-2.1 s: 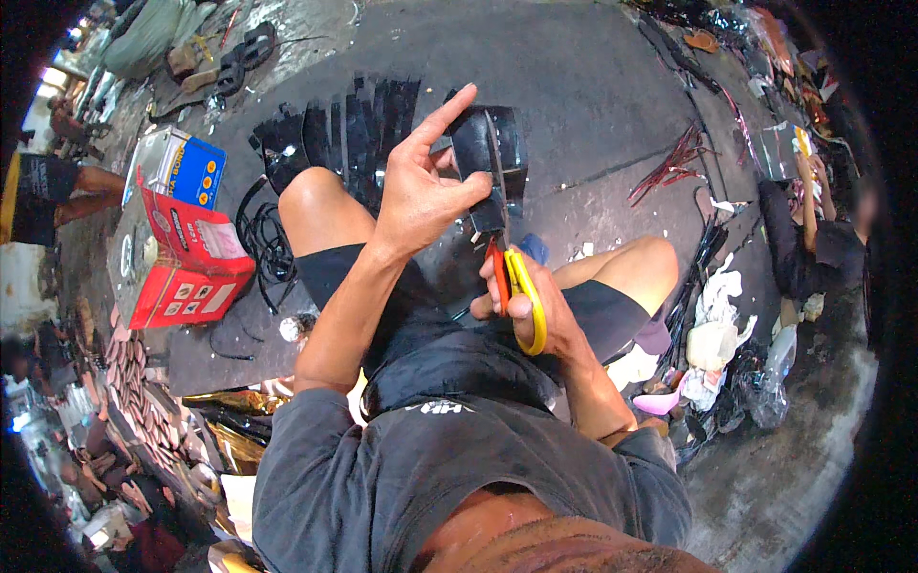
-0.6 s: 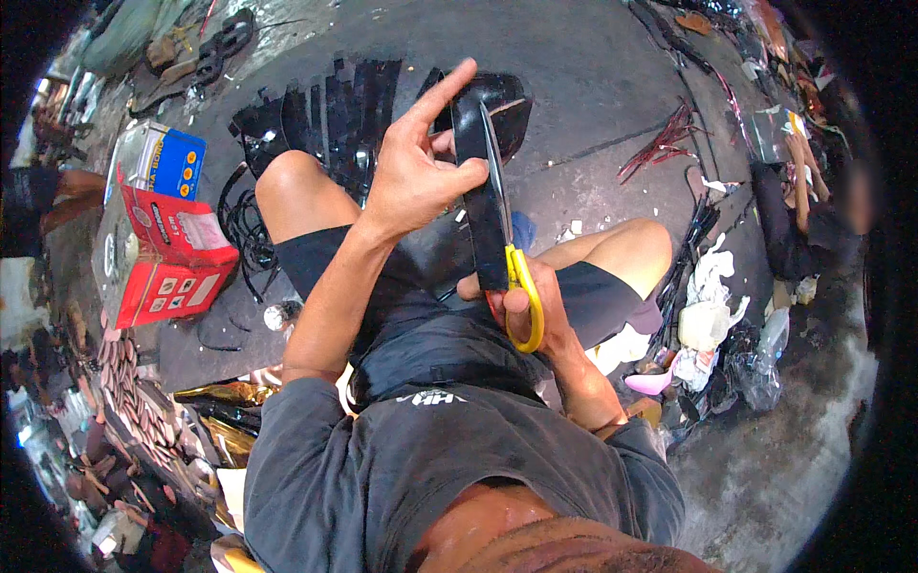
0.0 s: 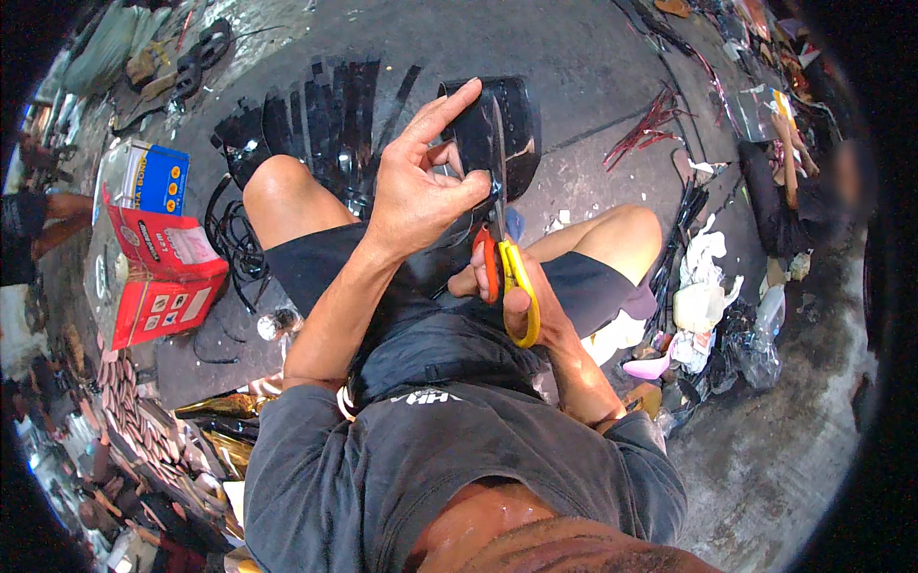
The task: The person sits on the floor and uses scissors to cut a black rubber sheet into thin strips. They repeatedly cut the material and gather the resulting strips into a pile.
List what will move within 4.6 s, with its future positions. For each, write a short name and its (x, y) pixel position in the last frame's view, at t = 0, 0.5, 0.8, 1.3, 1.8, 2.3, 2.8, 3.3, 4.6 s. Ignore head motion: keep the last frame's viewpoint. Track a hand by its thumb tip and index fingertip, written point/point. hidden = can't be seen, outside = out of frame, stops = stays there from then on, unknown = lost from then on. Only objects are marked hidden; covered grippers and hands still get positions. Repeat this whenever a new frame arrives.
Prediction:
scissors with yellow and orange handles: (501, 241) (493, 259) (513, 234) (509, 268) (510, 255) (503, 260) (497, 243) (495, 261) (505, 245)
black rubber sheet: (491, 140) (461, 127) (482, 145) (474, 123) (494, 142) (470, 127) (484, 127) (461, 120) (499, 144)
left hand: (478, 175)/(476, 89) (458, 142)/(447, 64) (486, 192)/(474, 96) (475, 169)/(477, 79) (496, 197)/(493, 90) (465, 149)/(454, 65) (487, 188)/(467, 84) (464, 152)/(443, 65) (483, 191)/(471, 105)
right hand: (516, 301)/(484, 267) (498, 317)/(492, 298) (539, 296)/(496, 269) (542, 323)/(495, 301) (539, 319)/(494, 287) (521, 323)/(500, 299) (513, 304)/(485, 272) (503, 321)/(495, 299) (500, 282)/(485, 272)

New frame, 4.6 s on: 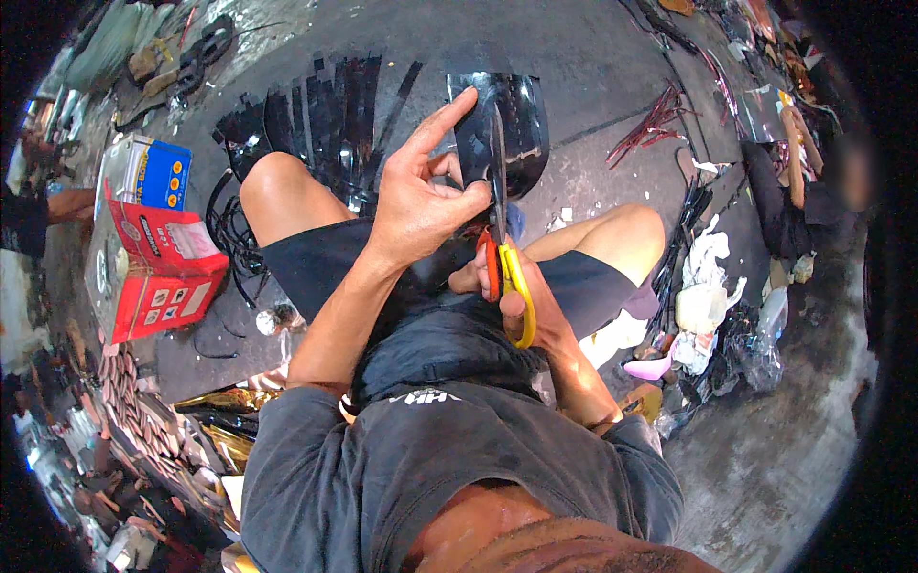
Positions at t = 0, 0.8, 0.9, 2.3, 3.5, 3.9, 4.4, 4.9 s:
black rubber sheet: (496, 138) (508, 156) (508, 158) (176, 23) hidden hidden hidden hidden
large bundle of black rubber strips: hidden hidden hidden hidden (345, 20) (277, 129) (365, 38) (401, 11)
left hand: (480, 185)/(468, 98) (491, 197)/(490, 124) (492, 199)/(490, 126) (167, 65)/(171, 58) (348, 195)/(351, 199) (288, 127)/(292, 132) (349, 42)/(334, 76) (340, 26)/(349, 27)
right hand: (496, 278)/(482, 268) (489, 280)/(491, 259) (493, 282)/(491, 263) (545, 203)/(558, 211) outside (252, 103)/(272, 104) (346, 23)/(362, 46) outside

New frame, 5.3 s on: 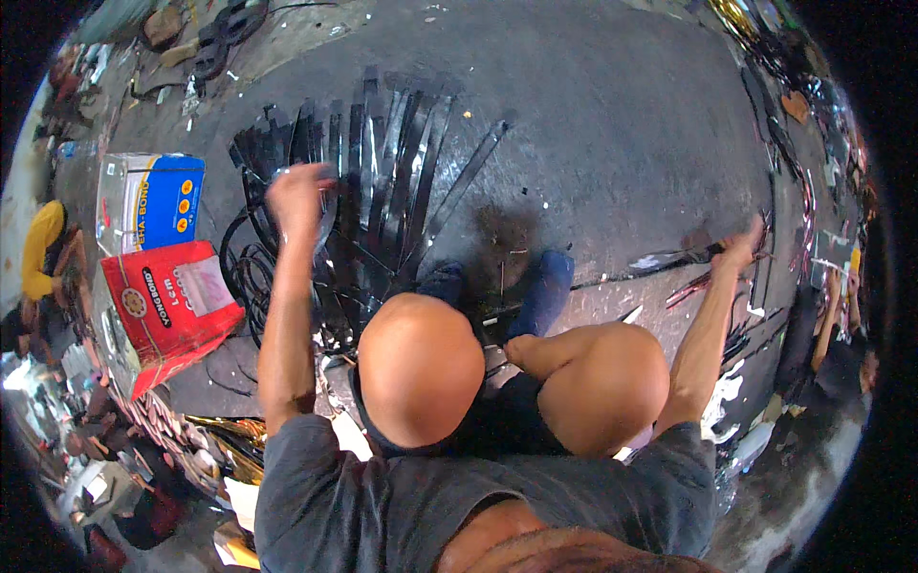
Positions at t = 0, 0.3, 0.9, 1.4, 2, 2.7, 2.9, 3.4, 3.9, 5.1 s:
large bundle of black rubber strips: (686, 256) (549, 168) (660, 184) (510, 115) (499, 158) (664, 194) (620, 178) (577, 155) (535, 138) (580, 125)
left hand: (319, 168)/(324, 168) (563, 146)/(553, 145) (488, 183)/(477, 170) (454, 164)/(462, 155) (482, 166)/(476, 185) (305, 169)/(290, 179) (427, 130)/(400, 123) (458, 159)/(456, 160) (476, 147)/(463, 156) (405, 155)/(395, 152)
right hand: (743, 220)/(735, 218) (589, 129)/(584, 123) (677, 131)/(671, 144) (512, 92)/(516, 121) (485, 146)/(489, 152) (719, 135)/(733, 154) (607, 113)/(625, 107) (541, 100)/(545, 113) (503, 123)/(514, 120) (514, 112)/(517, 102)

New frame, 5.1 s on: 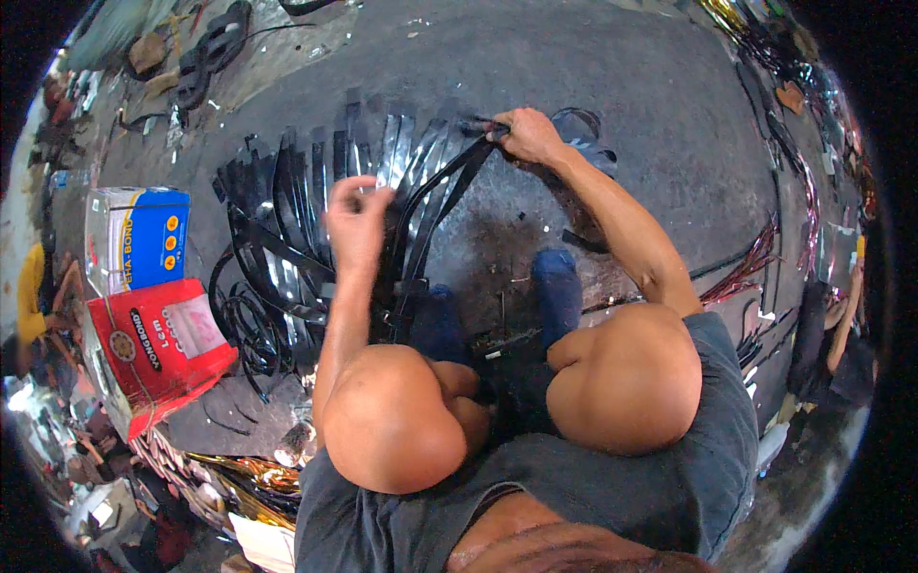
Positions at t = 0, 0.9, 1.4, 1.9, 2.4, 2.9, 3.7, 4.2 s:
large bundle of black rubber strips: (567, 143) (621, 175) (568, 142) (542, 163) (598, 193) (592, 157) (560, 178) (552, 197)
left hand: (386, 189)/(375, 186) (192, 335)/(198, 325) (412, 221)/(395, 207) (499, 213)/(483, 221) (276, 253)/(279, 239) (279, 224)/(254, 225) (487, 184)/(471, 192) (336, 229)/(350, 222)
right hand: (498, 135)/(500, 124) (706, 155)/(687, 142) (494, 137)/(475, 116) (498, 208)/(500, 208) (638, 122)/(620, 122) (527, 107)/(528, 93) (482, 184)/(486, 172) (562, 134)/(539, 145)

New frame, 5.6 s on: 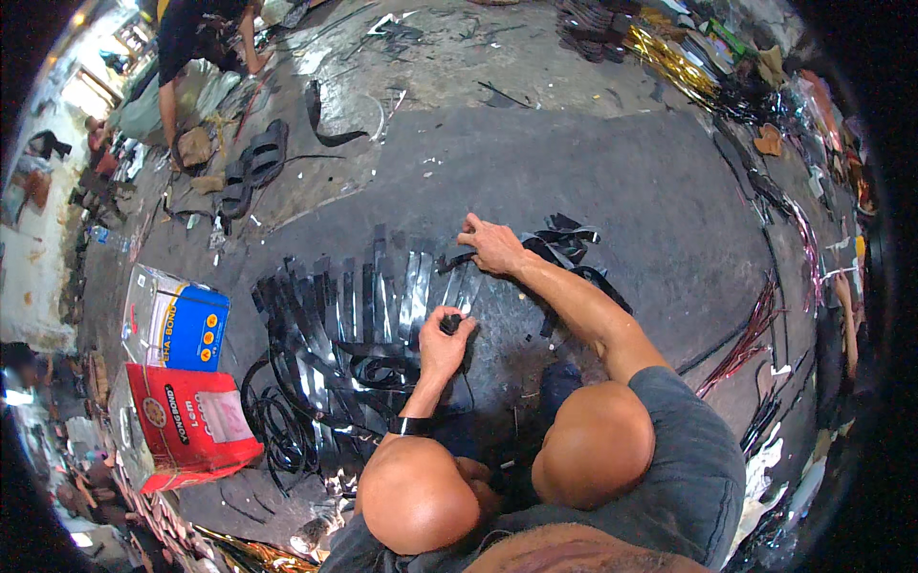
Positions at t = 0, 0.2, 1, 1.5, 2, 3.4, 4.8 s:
large bundle of black rubber strips: (559, 251) (554, 247) (534, 302) (607, 262) (563, 268) (604, 262) (448, 252)
left hand: (472, 320)/(463, 320) (467, 311)/(459, 312) (389, 330)/(398, 323) (246, 378)/(245, 380) (483, 321)/(473, 322) (197, 361)/(208, 359) (490, 346)/(458, 288)
right hand: (477, 255)/(463, 244) (478, 256)/(475, 243) (540, 253)/(516, 268) (593, 199)/(604, 194) (500, 265)/(496, 253) (688, 191)/(675, 185) (356, 97)/(369, 124)

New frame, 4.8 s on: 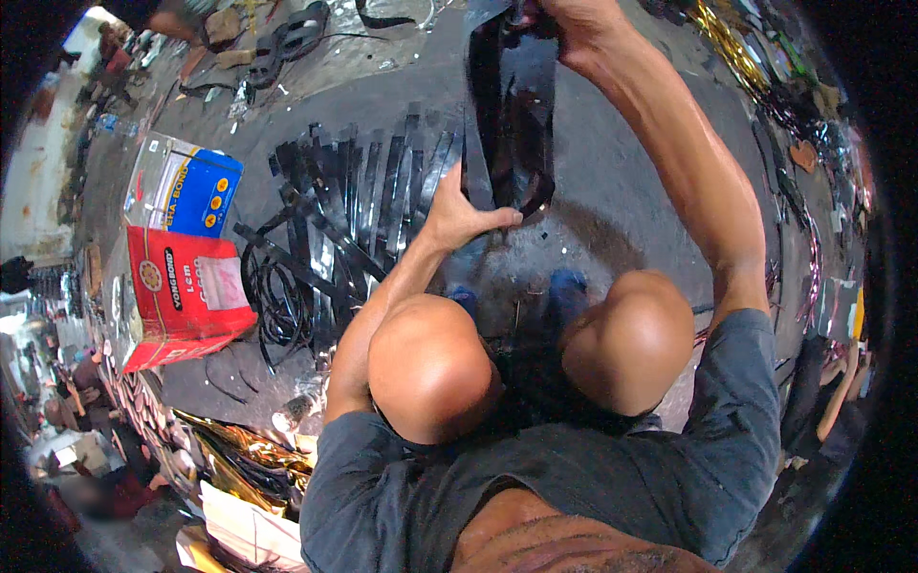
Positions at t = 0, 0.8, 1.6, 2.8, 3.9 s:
large bundle of black rubber strips: (512, 107) (595, 190) (607, 202) stops
small bunch of black rubber strips: (409, 186) (418, 190) (423, 198) (386, 225) (397, 216)
left hand: (522, 220)/(499, 159) (437, 224)/(394, 202) (436, 237)/(419, 224) (499, 228)/(482, 239) (417, 219)/(397, 207)
right hand: outside (700, 180)/(692, 183) (495, 235)/(501, 245) (496, 226)/(494, 233) (517, 201)/(514, 182)

